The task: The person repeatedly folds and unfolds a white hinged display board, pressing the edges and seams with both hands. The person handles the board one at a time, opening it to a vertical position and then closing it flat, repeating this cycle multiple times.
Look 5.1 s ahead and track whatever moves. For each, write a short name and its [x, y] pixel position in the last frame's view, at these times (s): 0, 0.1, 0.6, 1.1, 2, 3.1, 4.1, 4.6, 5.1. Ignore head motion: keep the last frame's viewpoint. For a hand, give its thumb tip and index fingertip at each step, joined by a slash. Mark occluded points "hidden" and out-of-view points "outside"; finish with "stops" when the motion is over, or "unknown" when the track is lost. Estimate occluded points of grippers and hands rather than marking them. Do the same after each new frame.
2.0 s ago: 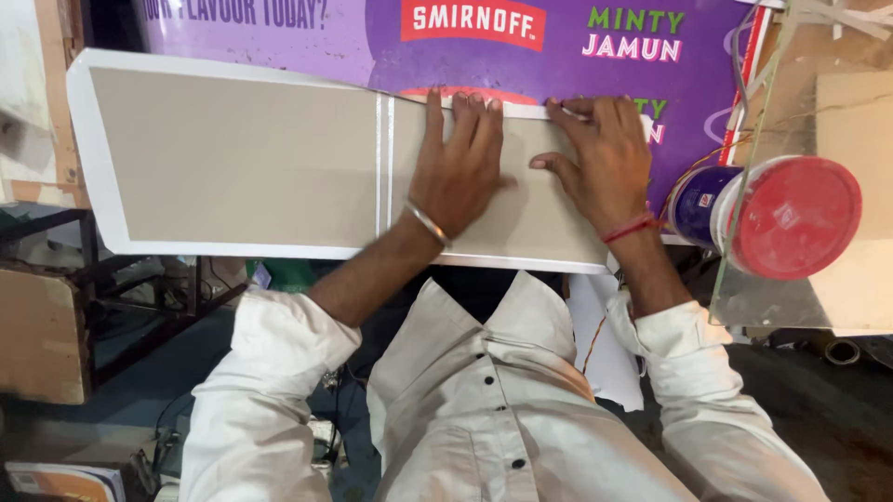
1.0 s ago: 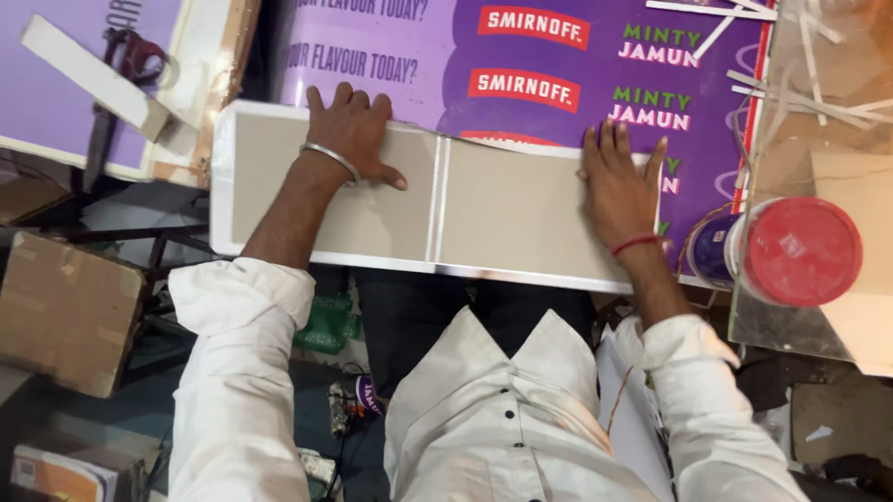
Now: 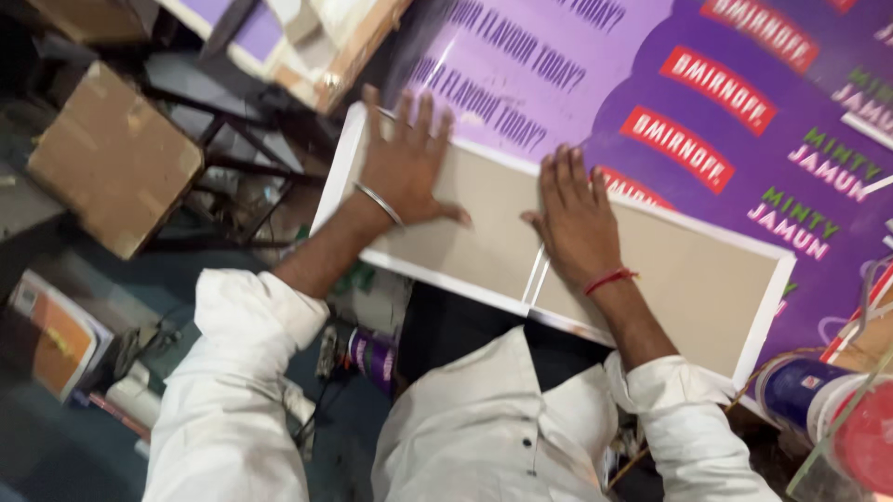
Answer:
white-edged hinged grey board: [547, 248] [548, 252] [563, 247] [567, 264] [561, 258] [584, 363] [571, 365] stops
left hand: [475, 222]/[447, 113] [464, 206]/[412, 107] [533, 215]/[512, 136] [620, 251]/[609, 182] [396, 271]/[398, 271] [482, 225]/[474, 210] [553, 217]/[562, 141] [550, 216]/[556, 139] [546, 216]/[561, 133]
right hand: [522, 218]/[549, 161] [526, 215]/[552, 159] [558, 215]/[601, 167] [672, 257]/[707, 226] [661, 257]/[713, 221] [658, 464]/[619, 433] [673, 225]/[705, 201] [662, 223]/[704, 188] [658, 221]/[698, 186]

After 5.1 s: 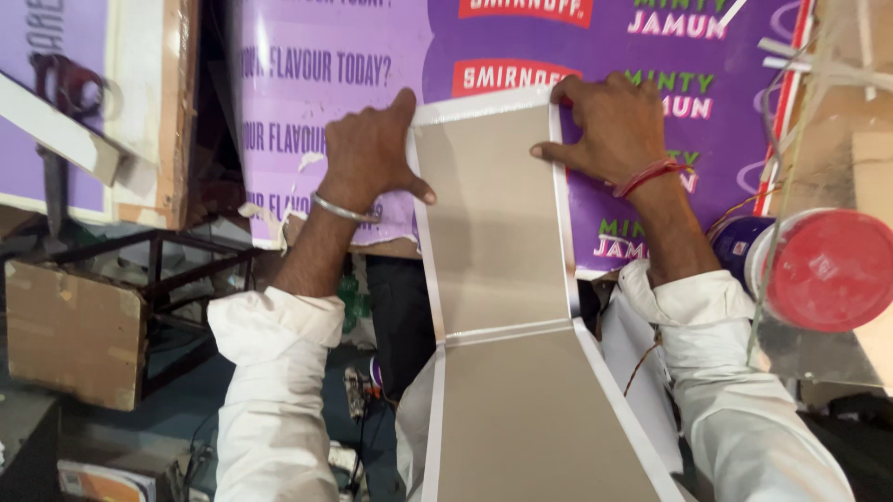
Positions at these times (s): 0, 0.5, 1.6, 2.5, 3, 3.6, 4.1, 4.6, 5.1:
white-edged hinged grey board: [509, 332] [504, 322] [500, 338] [506, 364] [441, 122] [479, 240] [541, 391] [514, 387] [517, 380]
left hand: [431, 202]/[400, 119] [430, 137]/[405, 97] [529, 171]/[499, 101] outside/[434, 476] [270, 134]/[246, 96] [436, 329]/[445, 311] [431, 353]/[426, 331] [459, 238]/[413, 189] [465, 236]/[428, 170]
right hand: [536, 156]/[559, 104] [524, 139]/[560, 41] [528, 175]/[529, 126] [532, 160]/[547, 135] [661, 196]/[663, 195] [594, 281]/[599, 270] [534, 274]/[525, 265] [514, 272]/[511, 253] [520, 254]/[525, 238]

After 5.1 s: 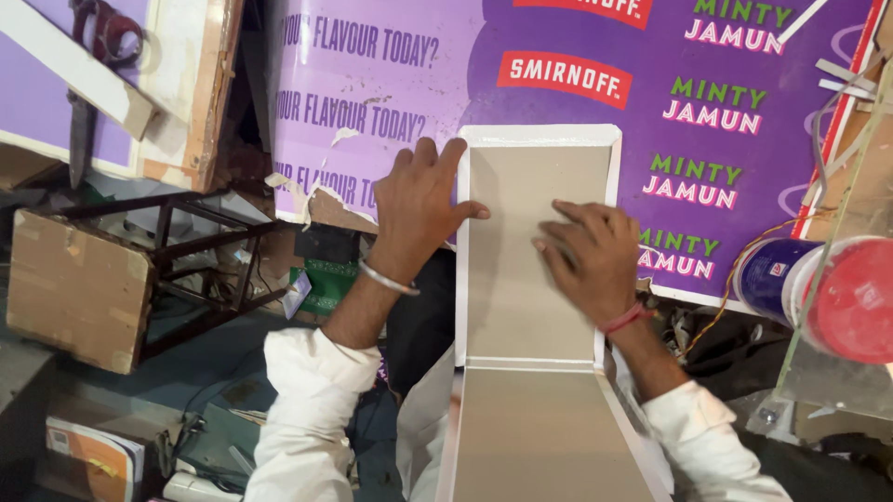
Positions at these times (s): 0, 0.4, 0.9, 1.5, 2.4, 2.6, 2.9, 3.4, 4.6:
white-edged hinged grey board: [530, 364] [531, 355] [532, 360] [514, 374] [519, 405] [519, 404] [520, 409] [528, 402] [541, 400]
left hand: [488, 217]/[457, 146] [485, 211]/[456, 140] [481, 215]/[453, 148] [484, 188]/[448, 136] [485, 242]/[460, 203] [539, 228]/[531, 182] [545, 263]/[516, 188] [505, 230]/[474, 187] [577, 198]/[567, 204]
right hand: [542, 239]/[548, 223] [588, 169]/[617, 149] [577, 187]/[606, 152] [574, 198]/[608, 135] [556, 265]/[574, 209] [554, 268]/[574, 207] [553, 276]/[566, 215] [584, 255]/[608, 216] [582, 241]/[594, 202]

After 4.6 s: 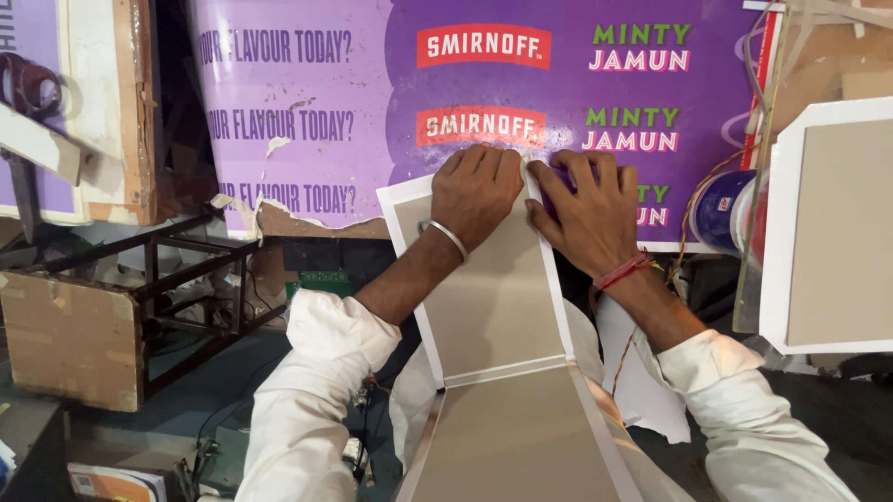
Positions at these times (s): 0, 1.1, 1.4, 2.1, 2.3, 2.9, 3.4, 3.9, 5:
white-edged hinged grey board: [505, 371] [497, 370] [488, 373] [456, 401] [453, 398] [450, 392] [493, 357] outside outside
white-edged hinged grey board: [837, 230] [837, 230] [837, 230] [837, 230] [837, 230] [837, 230] [837, 230] [837, 230] [770, 227]
left hand: [515, 163]/[504, 170] [535, 198]/[529, 147] [533, 198]/[535, 155] [505, 247]/[466, 186] [425, 258]/[372, 218] [407, 330]/[419, 294] [429, 315]/[427, 285] [289, 47]/[276, 44] [484, 211]/[470, 161]
right hand: [529, 206]/[532, 164] [532, 210]/[552, 147] [540, 219]/[572, 150] [519, 219]/[516, 178] [523, 220]/[520, 180] [520, 233]/[515, 192] [533, 230]/[555, 180] [552, 337]/[586, 302] [624, 336]/[630, 286]

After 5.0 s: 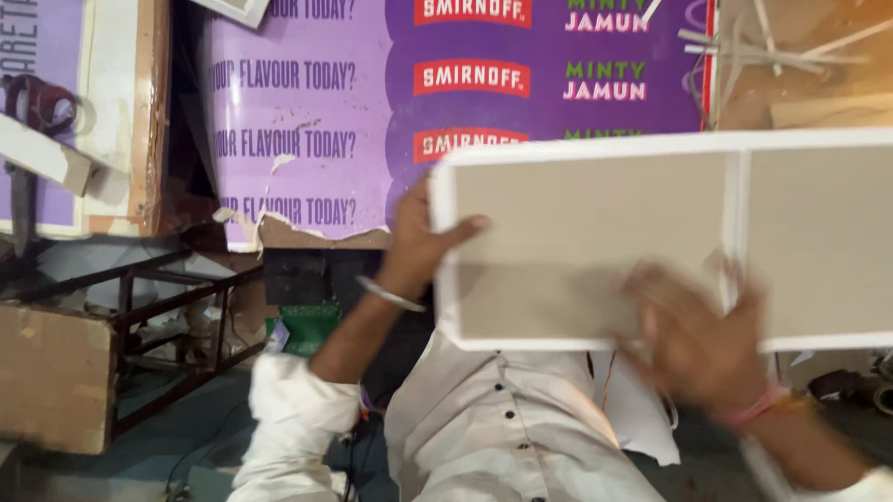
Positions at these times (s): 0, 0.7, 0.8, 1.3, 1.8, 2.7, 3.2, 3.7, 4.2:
white-edged hinged grey board: [726, 244] [452, 210] [447, 205] [439, 188] [428, 206] [413, 211] [420, 220] [418, 219] [437, 201]
left hand: [489, 221]/[475, 179] [229, 194]/[208, 157] [231, 182]/[202, 142] [439, 167]/[416, 89] [470, 170]/[456, 120] [516, 182]/[520, 118] [508, 189]/[459, 128] [471, 186]/[444, 128] [352, 199]/[324, 158]
right hand: [616, 334]/[621, 283] [506, 175]/[494, 131] [494, 164]/[477, 121] [484, 144]/[468, 99] [480, 146]/[479, 128] [518, 172]/[539, 119] [550, 180]/[591, 127] [558, 173]/[588, 126] [484, 135]/[483, 89]

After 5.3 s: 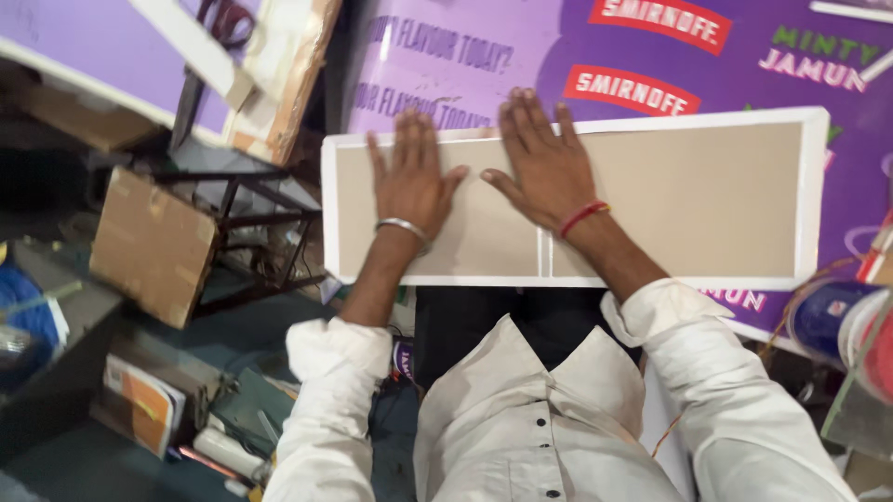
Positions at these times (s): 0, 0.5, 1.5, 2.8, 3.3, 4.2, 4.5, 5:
white-edged hinged grey board: [547, 205] [552, 198] [547, 195] [374, 53] [513, 147] [506, 180] [500, 179] [478, 194]
left hand: [459, 163]/[424, 115] [606, 167]/[595, 114] [520, 313]/[516, 307] unknown
right hand: [488, 167]/[511, 104] [624, 162]/[658, 110] [709, 144]/[769, 100] [607, 75]/[635, 75] [561, 258]/[563, 226] [653, 181]/[685, 130] [648, 200]/[673, 151] [655, 199]/[671, 157]

